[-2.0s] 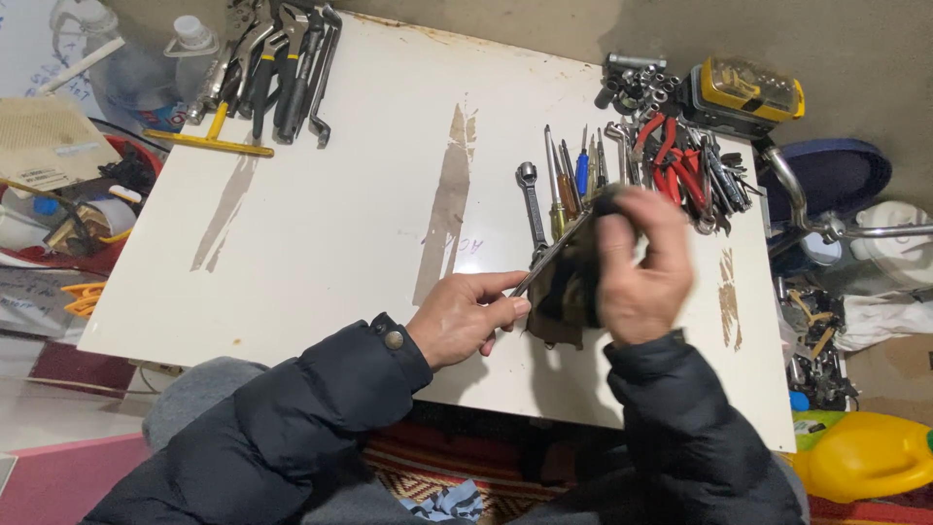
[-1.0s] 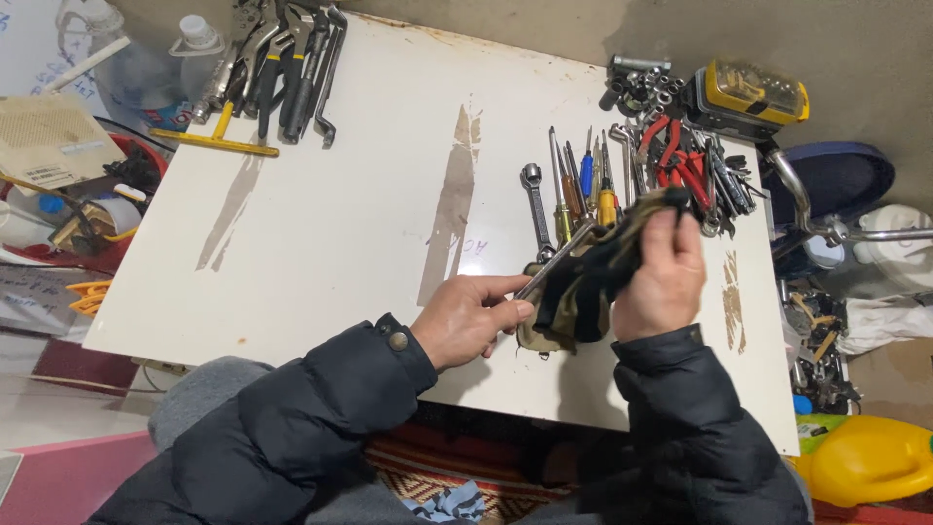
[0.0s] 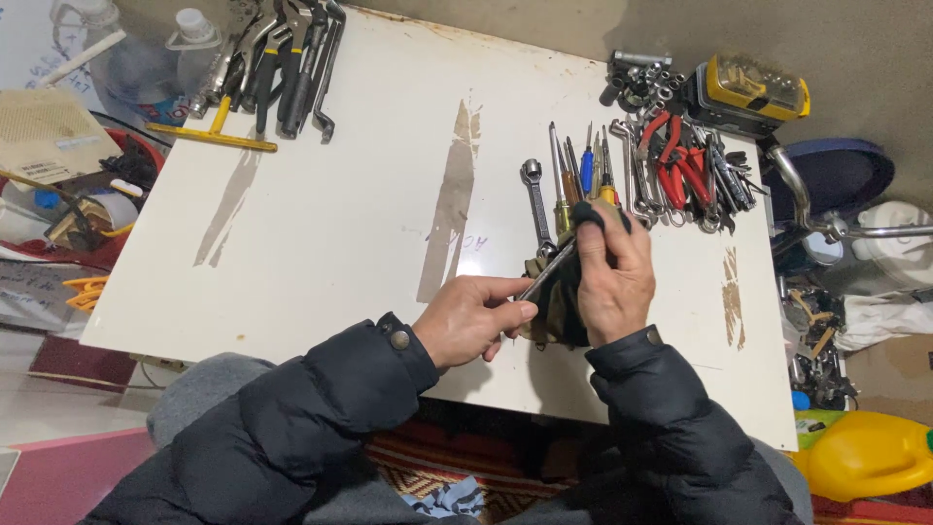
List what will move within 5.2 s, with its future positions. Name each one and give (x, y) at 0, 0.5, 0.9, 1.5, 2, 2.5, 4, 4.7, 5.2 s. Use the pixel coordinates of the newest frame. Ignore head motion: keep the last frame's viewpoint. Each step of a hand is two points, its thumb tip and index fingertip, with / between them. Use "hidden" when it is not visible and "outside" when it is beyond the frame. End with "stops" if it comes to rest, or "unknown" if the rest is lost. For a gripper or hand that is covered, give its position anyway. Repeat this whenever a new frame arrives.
metal offset ring wrench: (539, 279) (542, 278) (546, 279) (552, 285) (552, 281) (570, 274) (549, 303) (536, 293) (520, 274)
black and khaki striped rag: (564, 286) (580, 280) (566, 290) (571, 291) (580, 295) (609, 281) (592, 312) (583, 318) (605, 291)
left hand: (532, 308)/(535, 282) (532, 305)/(534, 282) (532, 311)/(534, 286) (545, 305)/(544, 287) (552, 310)/(555, 282) (561, 308)/(565, 275) (548, 322)/(556, 311) (521, 311)/(501, 318) (503, 295)/(500, 305)
right hand: (587, 219)/(596, 201) (644, 220)/(636, 216) (609, 219)/(606, 208) (610, 221)/(604, 214) (608, 224)/(612, 209) (668, 199)/(662, 192) (632, 227)/(633, 214) (602, 252)/(601, 235) (688, 215)/(688, 197)

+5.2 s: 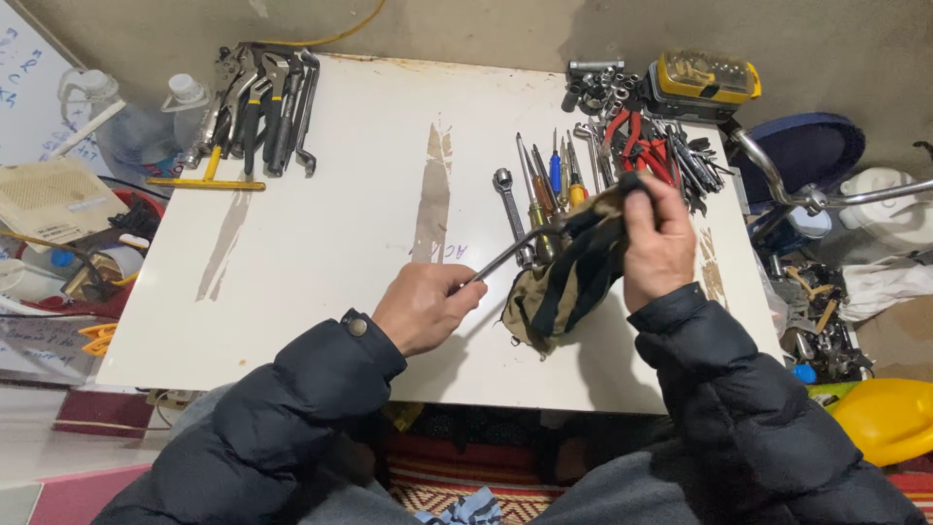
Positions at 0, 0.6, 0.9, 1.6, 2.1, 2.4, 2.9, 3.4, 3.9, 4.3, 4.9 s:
black and khaki striped rag: (571, 273) (558, 295) (572, 266) (553, 292) (568, 258) (546, 283) (559, 264) (541, 284) (550, 290) (556, 272) (557, 284)
left hand: (477, 287)/(477, 298) (491, 290)/(486, 296) (484, 273)/(485, 285) (488, 283)/(485, 301) (481, 282)/(480, 299) (481, 280)/(477, 299) (482, 281)/(480, 293) (472, 276)/(469, 292) (482, 280)/(475, 294) (474, 270)/(469, 279) (471, 270)/(467, 282)
right hand: (635, 192)/(633, 175) (561, 223)/(555, 224) (641, 185)/(637, 188) (554, 242)/(545, 235) (599, 197)/(619, 173) (542, 260)/(537, 230) (576, 215)/(574, 206) (539, 257)/(537, 237) (550, 237)/(548, 231) (566, 212)/(571, 210) (574, 281)/(595, 282)

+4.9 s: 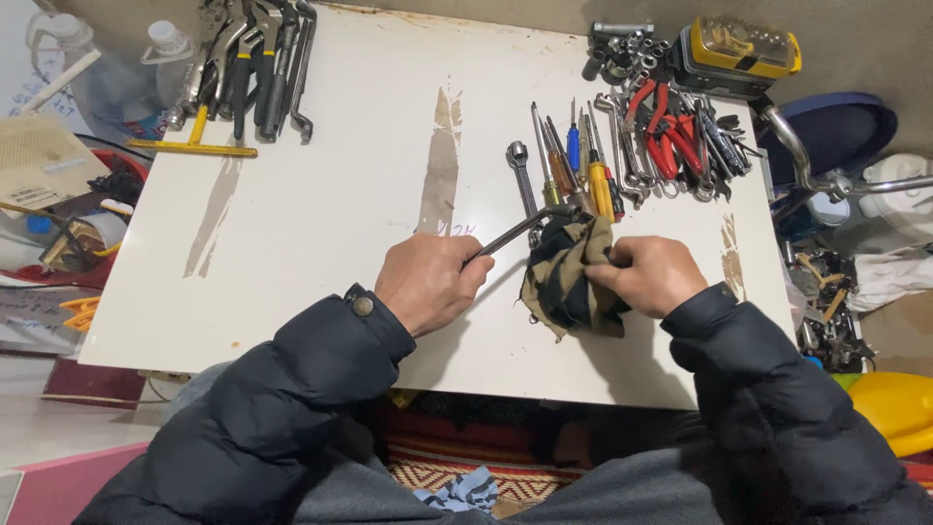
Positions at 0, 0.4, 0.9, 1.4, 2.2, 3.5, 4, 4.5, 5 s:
metal offset ring wrench: (494, 245) (499, 256) (509, 270) (502, 253) (506, 260) (504, 256) (514, 264) (506, 259) (519, 271)
black and khaki striped rag: (571, 273) (578, 265) (571, 290) (580, 254) (558, 273) (550, 278) (565, 282) (554, 283) (578, 288)
left hand: (483, 258)/(478, 270) (488, 267)/(483, 280) (497, 276)/(486, 292) (494, 261)/(488, 276) (495, 269)/(486, 284) (493, 267)/(481, 275) (498, 281)/(484, 291) (489, 270)/(479, 284) (492, 284)/(495, 278)
right hand: (590, 271)/(611, 272) (603, 220)/(621, 220) (566, 243)/(561, 222) (640, 188)/(637, 176) (577, 228)/(577, 205) (567, 235)/(564, 209) (581, 210)/(592, 202) (552, 234)/(554, 211) (595, 217)/(594, 218)

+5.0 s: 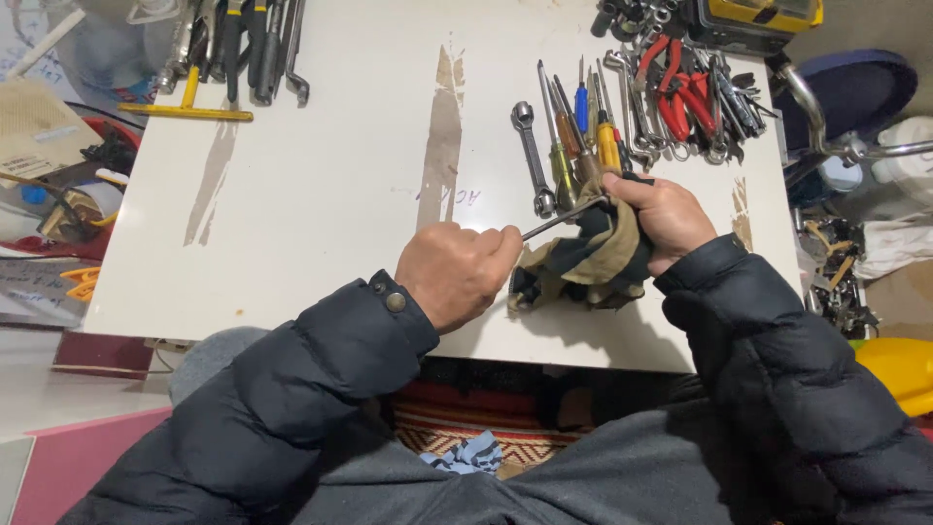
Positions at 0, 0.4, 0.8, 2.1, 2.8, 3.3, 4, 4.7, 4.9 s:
metal offset ring wrench: (526, 235) (517, 226) (528, 226) (521, 223) (515, 219) (524, 221) stops
black and khaki striped rag: (586, 254) (568, 255) (590, 245) (575, 236) (585, 247) (591, 258) (587, 253) (578, 256) (586, 255)
left hand: (499, 248)/(502, 243) (510, 235)/(489, 253) (510, 234)/(493, 252) (511, 235)/(489, 252) (504, 230)/(486, 245) (512, 236)/(491, 251) (509, 237)/(487, 255) (510, 239)/(490, 254) (507, 235)/(495, 248)
right hand: (604, 180)/(603, 181) (582, 202)/(579, 173) (616, 169)/(611, 172) (583, 189)/(585, 160) (622, 164)/(611, 157) (628, 173)/(616, 190) (624, 172)/(615, 187) (606, 172)/(600, 177) (627, 169)/(602, 188)

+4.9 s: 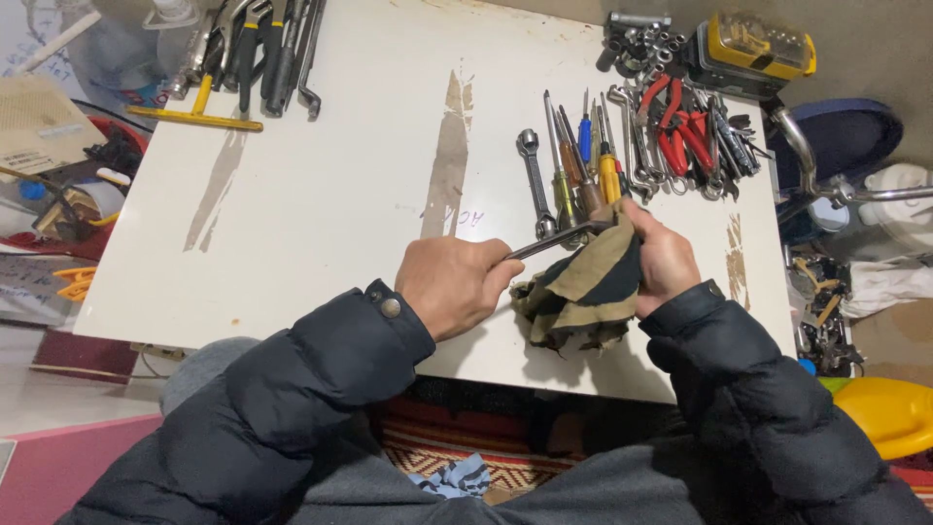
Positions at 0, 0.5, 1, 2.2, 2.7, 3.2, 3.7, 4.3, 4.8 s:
metal offset ring wrench: (525, 251) (544, 259) (544, 273) (550, 262) (550, 270) (546, 261) (550, 269) (545, 255) (545, 253)
black and khaki striped rag: (586, 283) (572, 233) (586, 242) (600, 222) (586, 236) (579, 227) (592, 241) (583, 227) (593, 222)
left hand: (512, 260)/(499, 271) (530, 265)/(543, 285) (533, 276)/(546, 296) (537, 269)/(549, 283) (539, 274)/(551, 293) (537, 268)/(548, 284) (538, 271)/(548, 290) (534, 266)/(545, 281) (530, 263)/(542, 280)
right hand: (630, 202)/(604, 218) (610, 191)/(617, 159) (639, 178)/(621, 164) (683, 179)/(657, 168) (641, 176)/(629, 184) (607, 182)/(606, 164) (658, 177)/(615, 185) (597, 199)/(618, 158) (624, 180)/(628, 150)

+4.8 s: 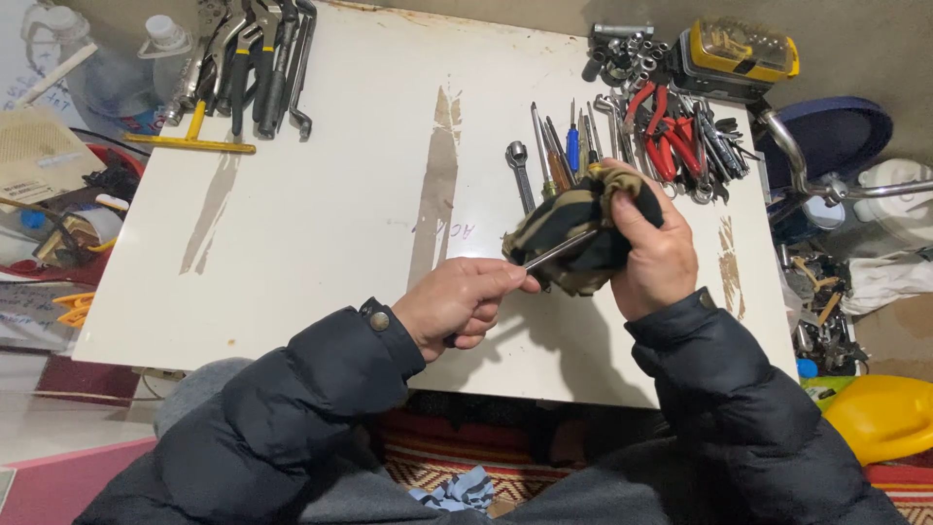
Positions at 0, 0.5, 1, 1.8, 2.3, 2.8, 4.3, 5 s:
metal offset ring wrench: (532, 262) (546, 276) (535, 268) (532, 281) (525, 273) (524, 280) (526, 267) (522, 262)
black and khaki striped rag: (577, 230) (591, 246) (566, 234) (567, 262) (581, 276) (572, 282) (579, 257) (584, 258)
left hand: (517, 273)/(531, 289) (530, 285)/(540, 299) (526, 276)/(535, 292) (524, 291)/(525, 307) (514, 275)/(516, 295) (521, 292)/(517, 300) (516, 276)/(516, 286) (511, 275)/(513, 279)
right hand: (606, 189)/(608, 159) (649, 183)/(621, 175) (580, 220)/(586, 181) (580, 244)/(572, 220) (585, 244)/(575, 218) (574, 251)/(568, 222) (609, 198)/(604, 191) (626, 193)/(627, 184)

